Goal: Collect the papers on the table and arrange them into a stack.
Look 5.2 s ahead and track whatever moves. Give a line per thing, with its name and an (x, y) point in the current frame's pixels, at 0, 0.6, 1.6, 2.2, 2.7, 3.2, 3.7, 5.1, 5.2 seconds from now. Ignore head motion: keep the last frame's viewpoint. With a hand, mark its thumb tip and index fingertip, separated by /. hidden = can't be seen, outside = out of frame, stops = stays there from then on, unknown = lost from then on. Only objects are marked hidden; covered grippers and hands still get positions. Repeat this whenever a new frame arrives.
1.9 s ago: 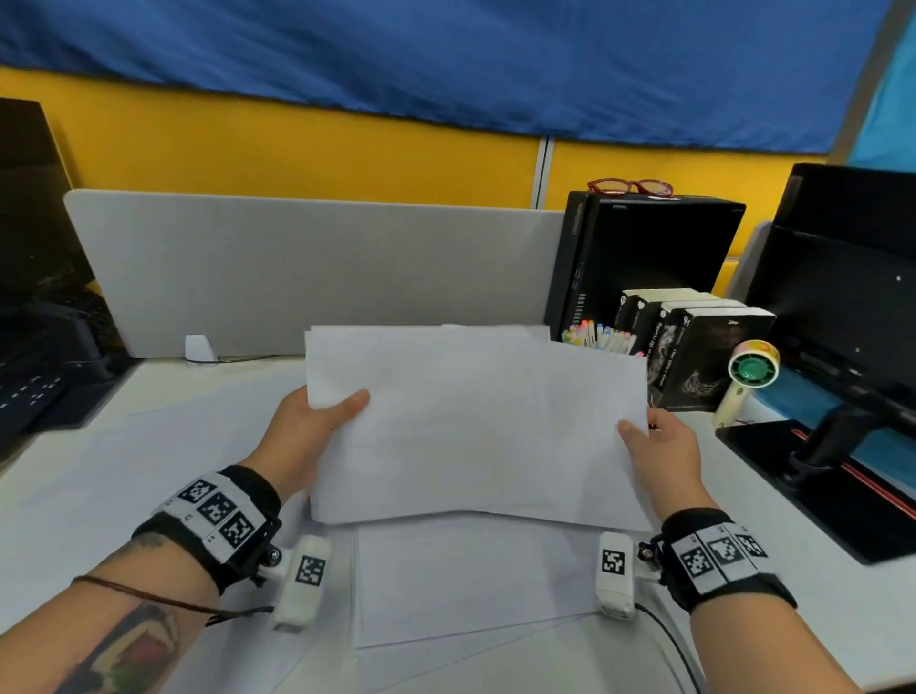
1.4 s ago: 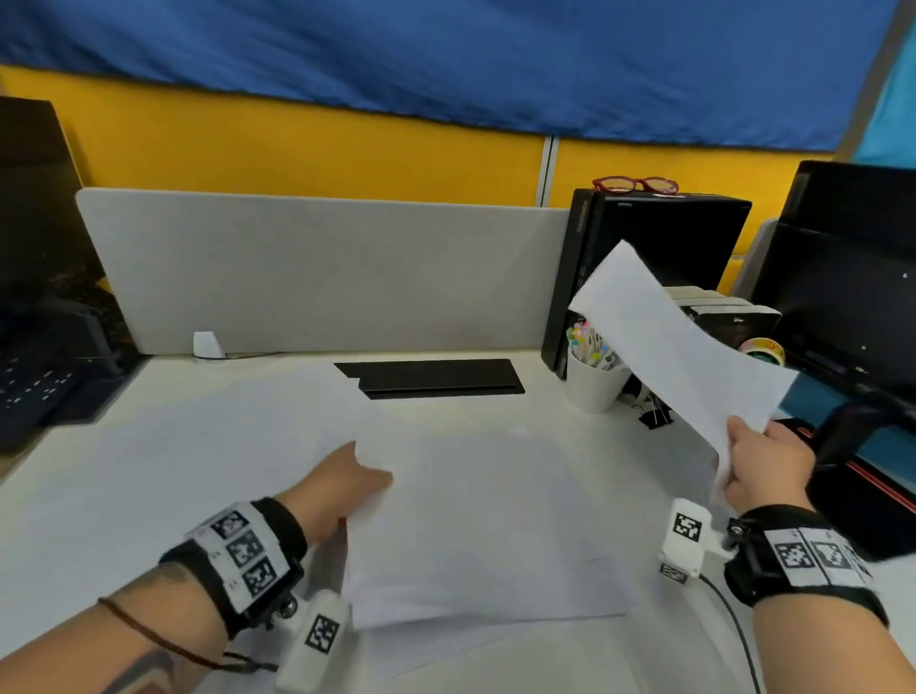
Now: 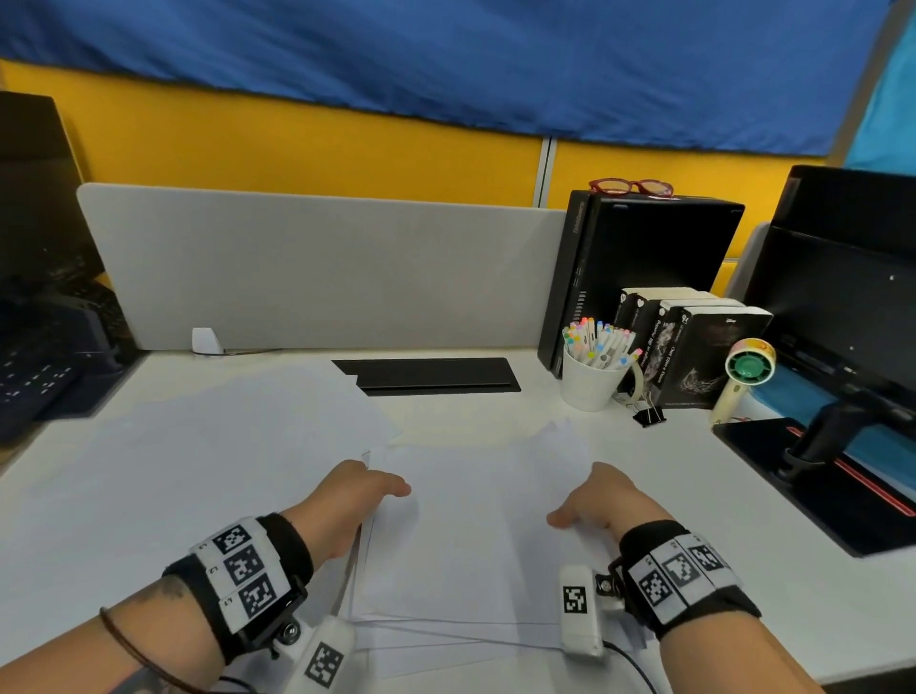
stack of white papers: (477, 529) (520, 401) (491, 447) (484, 499) (500, 409) (512, 442) (493, 449) (465, 415) (453, 405)
left hand: (410, 489)/(395, 483) (435, 434)/(433, 406) (429, 448)/(425, 429) (417, 525)/(397, 477) (418, 438)/(425, 392) (383, 444)/(416, 420) (394, 392)/(433, 376) (406, 370)/(326, 271) (401, 372)/(396, 282)
right hand: (545, 516)/(574, 496) (603, 410)/(620, 347) (566, 461)/(571, 440) (543, 514)/(579, 459) (576, 452)/(570, 412) (606, 443)/(588, 422) (585, 440)/(572, 422) (552, 413)/(525, 414) (523, 396)/(485, 387)

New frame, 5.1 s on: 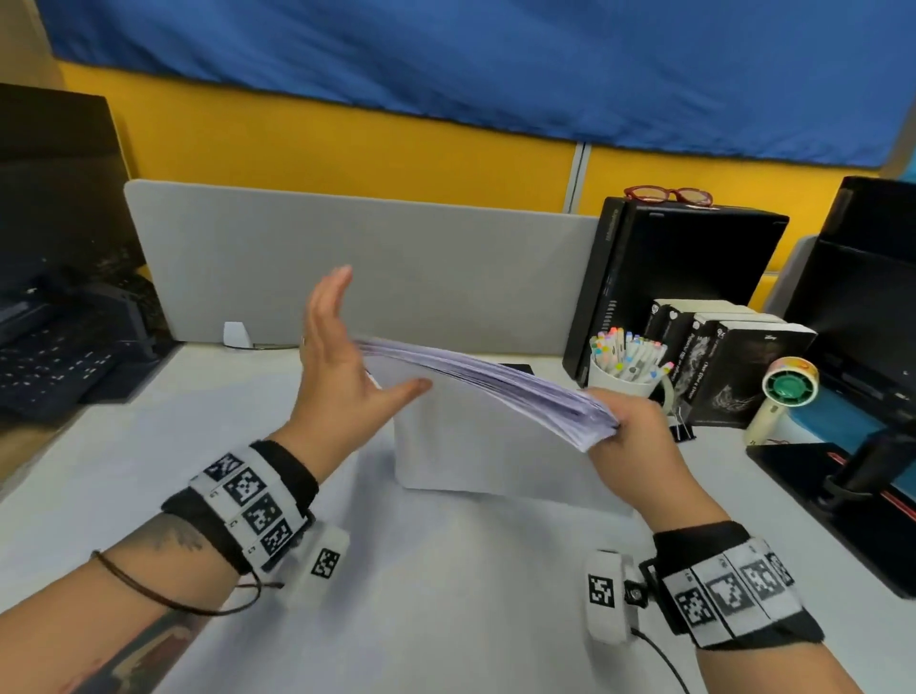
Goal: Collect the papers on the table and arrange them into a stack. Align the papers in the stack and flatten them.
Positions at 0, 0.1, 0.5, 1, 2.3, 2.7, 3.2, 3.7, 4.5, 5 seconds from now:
stack of white papers: (491, 422) (479, 412) (254, 321) (31, 525) (124, 581) (128, 579) (141, 572) (325, 520) (410, 497) (441, 486)
bunch of loose white sheets: (215, 429) (215, 429) (215, 429) (215, 429) (229, 457) (273, 456) (292, 443) (445, 430) (585, 257) hidden
left hand: (433, 373)/(359, 272) (428, 375)/(428, 285) (154, 313)/(146, 341) outside (38, 613)/(44, 578) (38, 607)/(42, 576) (65, 599)/(66, 561) (252, 528)/(259, 504) (368, 495)/(303, 420) (376, 466)/(381, 463)
right hand: (579, 425)/(552, 424) (551, 406)/(512, 395) (388, 395)/(448, 341) (259, 598)/(325, 491) (251, 420)/(306, 403) (326, 432)/(374, 414) (350, 424)/(366, 415) (500, 411)/(496, 422) (663, 298)/(658, 305) (530, 464)/(528, 462)

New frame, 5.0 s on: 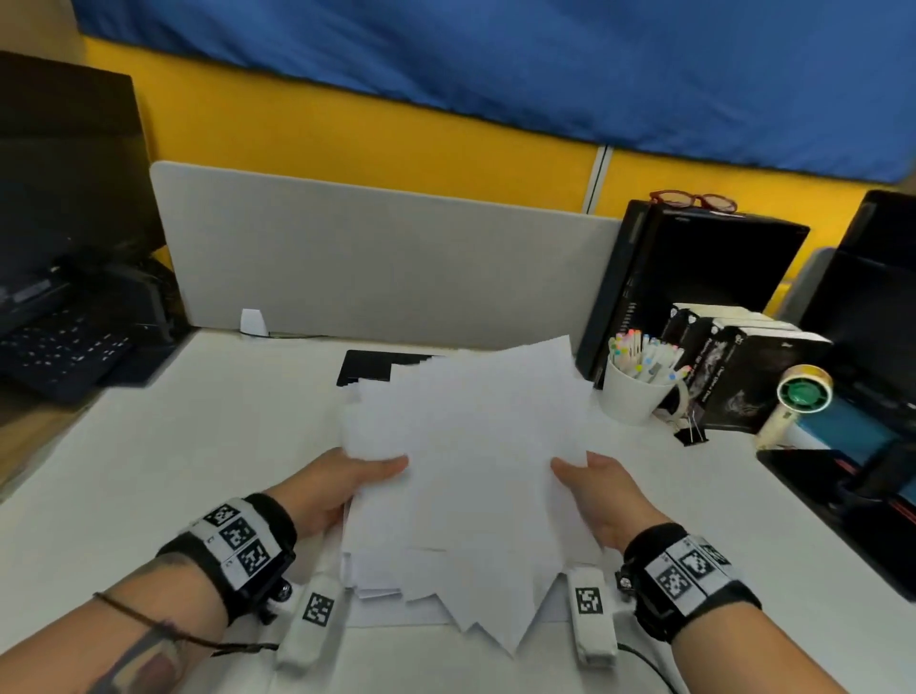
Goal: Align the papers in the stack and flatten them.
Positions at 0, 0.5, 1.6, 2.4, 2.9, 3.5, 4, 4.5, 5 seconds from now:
stack of white papers: (465, 479) (470, 489) (470, 490) (468, 485) (462, 485) (462, 503) (468, 503) (481, 519) (460, 508)
left hand: (404, 458)/(407, 454) (368, 388)/(410, 420) (353, 443)/(386, 478) (412, 491)/(408, 491) (412, 473)/(402, 467) (420, 509)/(419, 481) (414, 452)/(412, 469) (392, 440)/(399, 472) (417, 460)/(412, 441)
right hand: (552, 461)/(549, 458) (556, 476)/(556, 460) (583, 476)/(580, 479) (573, 488)/(566, 482) (553, 459)/(572, 461) (581, 411)/(583, 432) (540, 394)/(554, 399) (573, 434)/(576, 426) (512, 423)/(562, 404)

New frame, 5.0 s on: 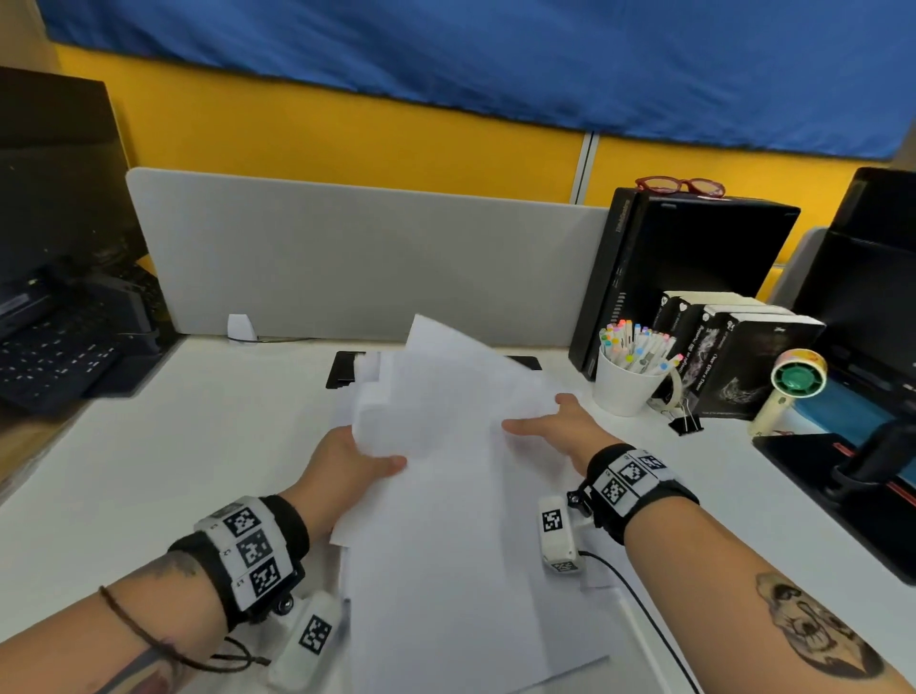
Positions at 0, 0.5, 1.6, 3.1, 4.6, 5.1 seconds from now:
stack of white papers: (451, 508) (466, 387) (467, 381) (593, 415) (653, 432) (599, 434)
fanned white sheets: hidden (478, 582) (478, 582) (478, 582) (485, 515) (480, 471)
left hand: (404, 461)/(400, 442) (392, 346)/(347, 273) (417, 396)/(411, 358) (438, 441)/(383, 425) (455, 445)/(419, 445) (422, 436)/(416, 428)
right hand: (502, 420)/(553, 398) (556, 359)/(553, 329) (620, 307)/(614, 304) (646, 434)/(647, 406) (695, 466)/(693, 451) (639, 467)/(634, 459)

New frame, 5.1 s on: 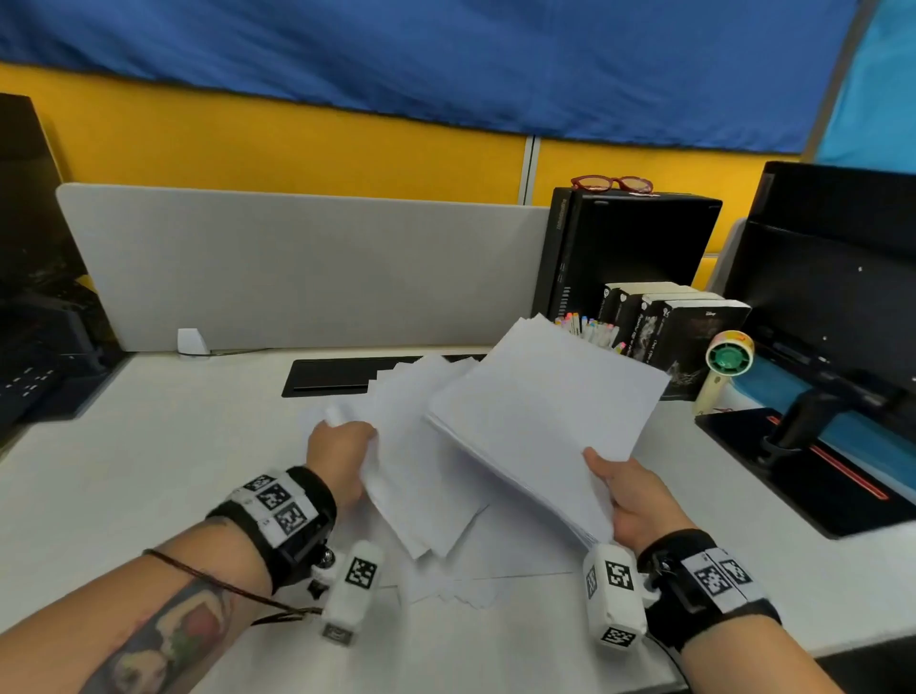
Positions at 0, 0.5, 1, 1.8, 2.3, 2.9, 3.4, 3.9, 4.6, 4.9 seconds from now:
stack of white papers: (547, 422) (472, 472) (417, 498) (331, 499) (332, 503) (336, 505) (365, 495) (367, 500) (328, 541) (327, 526)
fanned white sheets: (429, 465) (484, 451) (541, 437) (482, 439) (473, 442) (518, 328) hidden hidden hidden hidden
left hand: (375, 437)/(370, 429) (367, 389)/(426, 455) (305, 413)/(335, 454) (264, 488)/(263, 484) (265, 488)/(263, 483) (259, 465)/(262, 475) (284, 455)/(285, 460) (246, 451)/(237, 476) (240, 415)/(252, 436) (263, 460)/(285, 473)
right hand: (583, 450)/(580, 443) (532, 481)/(526, 470) (470, 479)/(469, 467) (529, 427)/(562, 438) (492, 452)/(496, 436) (547, 391)/(560, 377) (480, 437)/(477, 421) (482, 438)/(491, 432) (409, 487)/(424, 461) (425, 461)/(423, 478)

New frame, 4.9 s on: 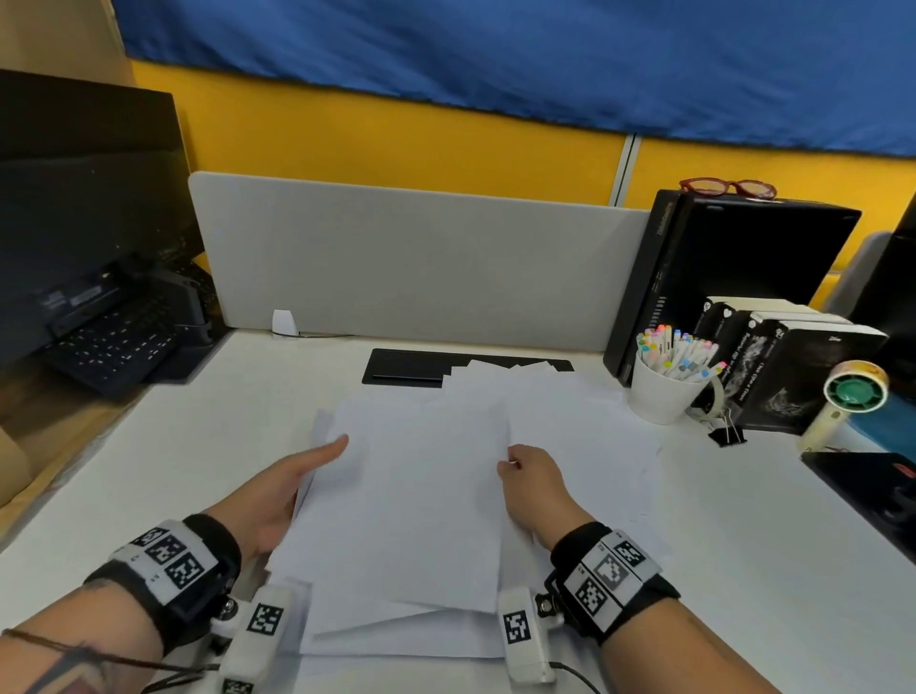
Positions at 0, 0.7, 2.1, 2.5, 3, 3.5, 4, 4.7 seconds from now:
stack of white papers: (405, 515) (412, 514) (413, 516) (414, 515) (414, 515) (408, 531) (422, 501) (421, 502)
uneven bunch of white sheets: (580, 436) (580, 436) (549, 418) (549, 428) (536, 406) (507, 370) hidden hidden
left hand: (352, 443)/(369, 458) (357, 487)/(352, 474) (358, 486)/(355, 474) (360, 485)/(356, 474) (360, 486)/(357, 475) (320, 403)/(333, 429) (365, 487)/(360, 474) (357, 477)/(352, 476)
right hand: (502, 464)/(501, 481) (563, 486)/(636, 463) (573, 430)/(588, 371) (559, 452)/(571, 453) (559, 440)/(561, 428) (560, 427)/(559, 409) (565, 425)/(547, 423) (533, 448)/(541, 445)

